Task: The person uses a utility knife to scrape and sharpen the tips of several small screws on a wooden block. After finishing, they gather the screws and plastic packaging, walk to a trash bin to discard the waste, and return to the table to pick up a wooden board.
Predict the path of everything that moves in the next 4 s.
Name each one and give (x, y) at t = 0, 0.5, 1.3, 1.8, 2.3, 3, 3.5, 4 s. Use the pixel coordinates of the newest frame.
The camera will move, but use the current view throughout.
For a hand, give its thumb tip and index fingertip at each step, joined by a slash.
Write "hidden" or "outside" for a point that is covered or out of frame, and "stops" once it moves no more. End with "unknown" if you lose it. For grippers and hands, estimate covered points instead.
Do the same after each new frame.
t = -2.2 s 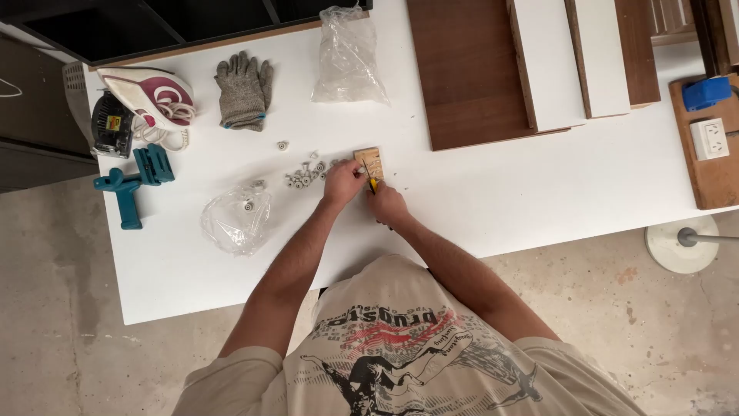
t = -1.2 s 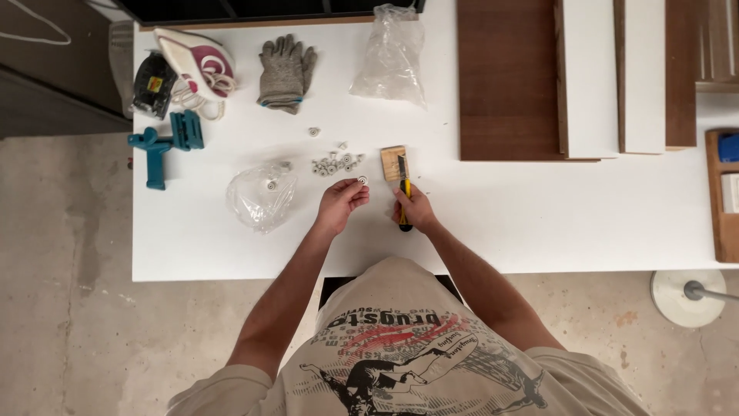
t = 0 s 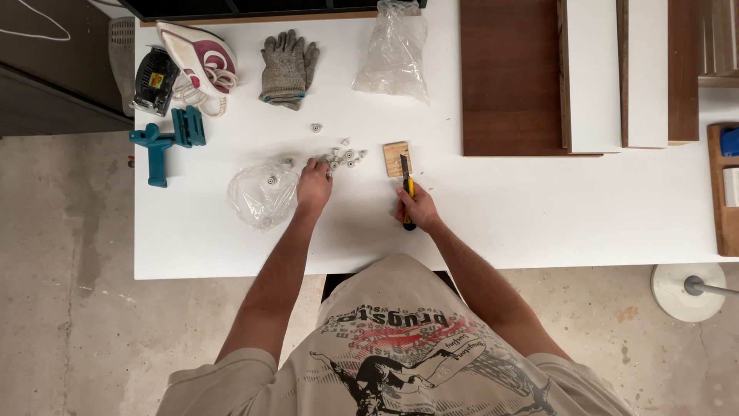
yellow and black utility knife: (408, 192) (407, 191) (402, 184) (401, 183) (405, 189) (400, 182) stops
small gray screw: hidden (347, 177) (387, 161) stops
left hand: (327, 179)/(325, 171) (353, 177)/(352, 174) (388, 164)/(386, 159) stops

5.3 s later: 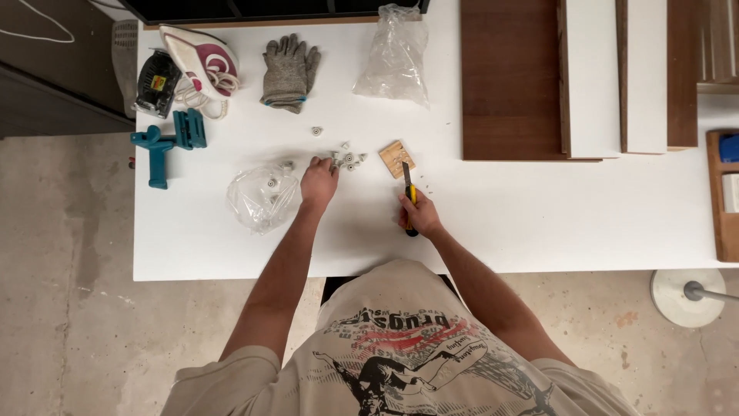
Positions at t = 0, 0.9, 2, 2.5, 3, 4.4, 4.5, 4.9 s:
yellow and black utility knife: (410, 199) (408, 194) (400, 181) (404, 186) (399, 177) (405, 206) stops
small gray screw: (330, 165) (389, 160) (388, 162) (386, 157) (387, 159) hidden hidden hidden
left hand: (335, 170)/(330, 164) (389, 163)/(388, 158) (388, 165)/(389, 161) (387, 160)/(385, 155) (385, 160)/(385, 158) (270, 191)/(262, 180) (299, 190)/(301, 186) (320, 173)/(314, 170)
right hand: (397, 194)/(402, 207) (398, 190)/(402, 201) (389, 181)/(393, 190) (395, 185)/(399, 196) (390, 177)/(393, 187) (395, 201)/(400, 212) stops

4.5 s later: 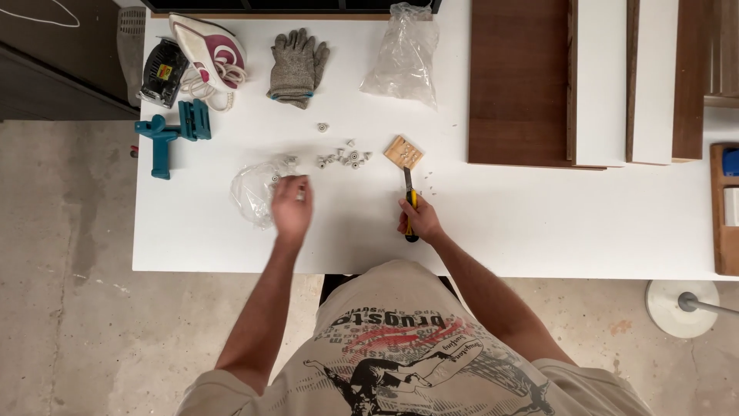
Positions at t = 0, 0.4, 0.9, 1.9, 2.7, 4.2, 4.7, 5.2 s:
yellow and black utility knife: (410, 205) (411, 202) (413, 201) (404, 176) (410, 183) (413, 201) stops
small gray screw: hidden (325, 162) (389, 153) (392, 153) (391, 152) hidden hidden hidden
left hand: (306, 184)/(307, 180) (326, 168)/(319, 165) (391, 156)/(389, 152) (391, 155)/(390, 152) (389, 156)/(391, 152) (285, 184)/(287, 175) (319, 178)/(319, 173) (324, 169)/(326, 168)
right hand: (399, 198)/(402, 213) (398, 197)/(402, 213) (400, 196)/(404, 210) (395, 175)/(398, 182) (401, 178)/(404, 191) (401, 194)/(405, 210) (398, 197)/(402, 212) (401, 195)/(406, 207)

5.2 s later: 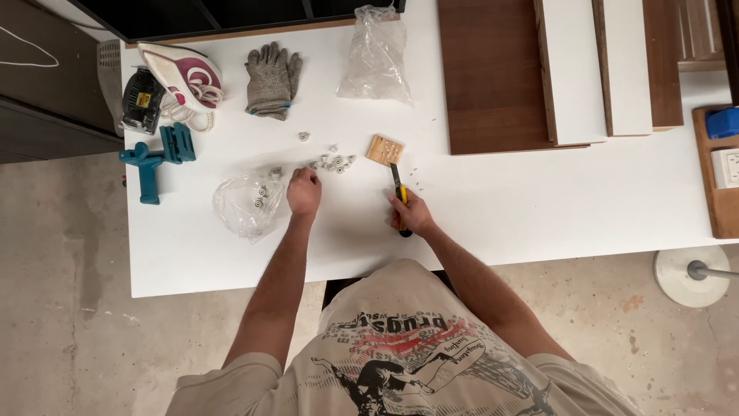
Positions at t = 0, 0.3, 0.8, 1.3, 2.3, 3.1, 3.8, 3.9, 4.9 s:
yellow and black utility knife: (401, 199) (402, 197) (405, 197) (389, 175) (387, 167) (397, 191) (421, 165) (432, 166) (423, 211)
small gray screw: (313, 172) (326, 179) (376, 157) (377, 153) (377, 153) (369, 153) (245, 203) (250, 204) hidden
left hand: (312, 178)/(313, 177) (326, 183)/(325, 179) (381, 161)/(373, 156) (377, 159)/(376, 154) (377, 158)/(376, 156) (372, 157)/(370, 155) (246, 209)/(244, 204) (250, 205)/(247, 206) (337, 178)/(333, 170)
right hand: (388, 196)/(394, 207) (390, 194)/(397, 206) (392, 192)/(397, 203) (380, 177)/(391, 182) (381, 173)/(389, 177) (388, 185)/(391, 197) (419, 154)/(414, 165) (433, 153)/(426, 164) (414, 205)/(416, 217)

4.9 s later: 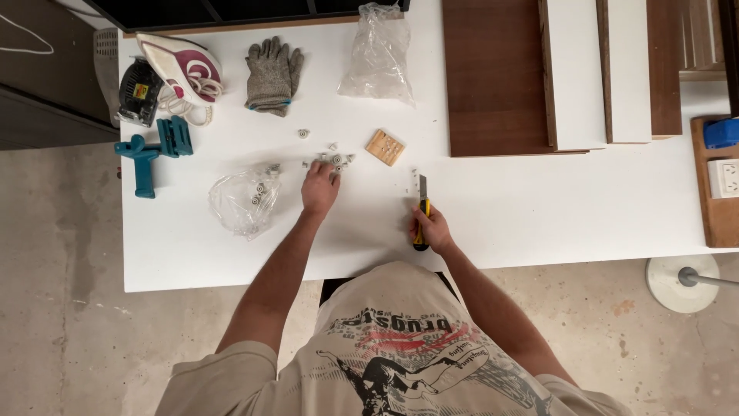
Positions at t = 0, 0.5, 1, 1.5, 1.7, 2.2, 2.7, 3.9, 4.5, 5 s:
yellow and black utility knife: (423, 213) (419, 212) (415, 211) (385, 174) (383, 170) (381, 170) (384, 174) (381, 167) (392, 194) (389, 200)
small gray screw: hidden (343, 177) (374, 147) (372, 149) (371, 150) (373, 151) (370, 147) (373, 149) (348, 163) (217, 189)
left hand: (336, 177)/(333, 169) (345, 182)/(341, 180) (375, 152)/(373, 143) (372, 158)/(369, 146) (371, 157)/(367, 144) (371, 157)/(368, 146) (369, 151)/(368, 143) (370, 154)/(368, 144) (354, 167)/(353, 159) (217, 190)/(214, 183)
right hand: (413, 206)/(415, 218) (407, 208)/(411, 220) (405, 207)/(408, 218) (379, 175)/(383, 181) (375, 173)/(381, 176) (374, 174)/(380, 178) (378, 176)/(379, 187) (370, 174)/(379, 181) (378, 191)/(383, 203) (376, 198)/(383, 209)

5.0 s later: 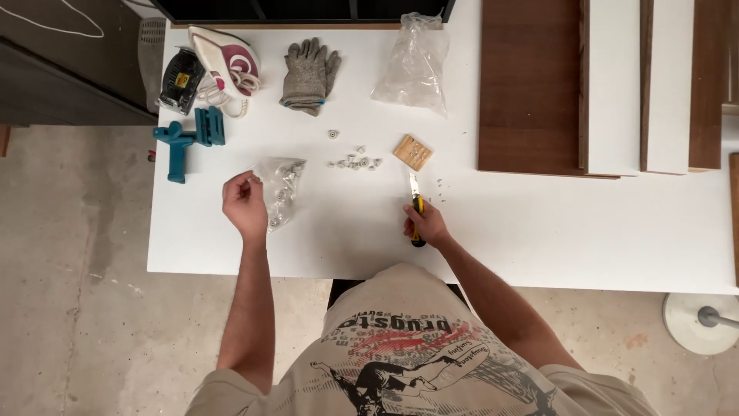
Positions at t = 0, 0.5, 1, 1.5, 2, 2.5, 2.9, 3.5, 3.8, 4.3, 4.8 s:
yellow and black utility knife: (417, 208) (416, 209) (417, 209) (418, 208) (421, 198) (419, 181) (416, 180) (414, 178) (413, 178) (411, 178) (407, 177)
small gray screw: hidden hidden hidden (371, 167) (405, 156) (407, 156) (403, 153) (399, 150) (400, 153) stops
left hand: (252, 181)/(251, 173) (279, 196)/(282, 182) (348, 179)/(350, 173) (372, 171)/(372, 168) (404, 158)/(406, 154) (406, 156)/(407, 150) (400, 155)/(401, 151) (399, 153)/(401, 147) (400, 155)/(402, 151) (400, 155)/(399, 157) (401, 155)/(398, 159)
right hand: (404, 205)/(410, 216) (404, 206)/(409, 216) (404, 206)/(409, 217) (405, 207)/(411, 218) (412, 194)/(416, 203) (412, 181)/(417, 187) (410, 180)/(415, 187) (407, 177)/(410, 185) (407, 178)/(410, 185) (405, 179)/(408, 185) (400, 179)/(401, 187)

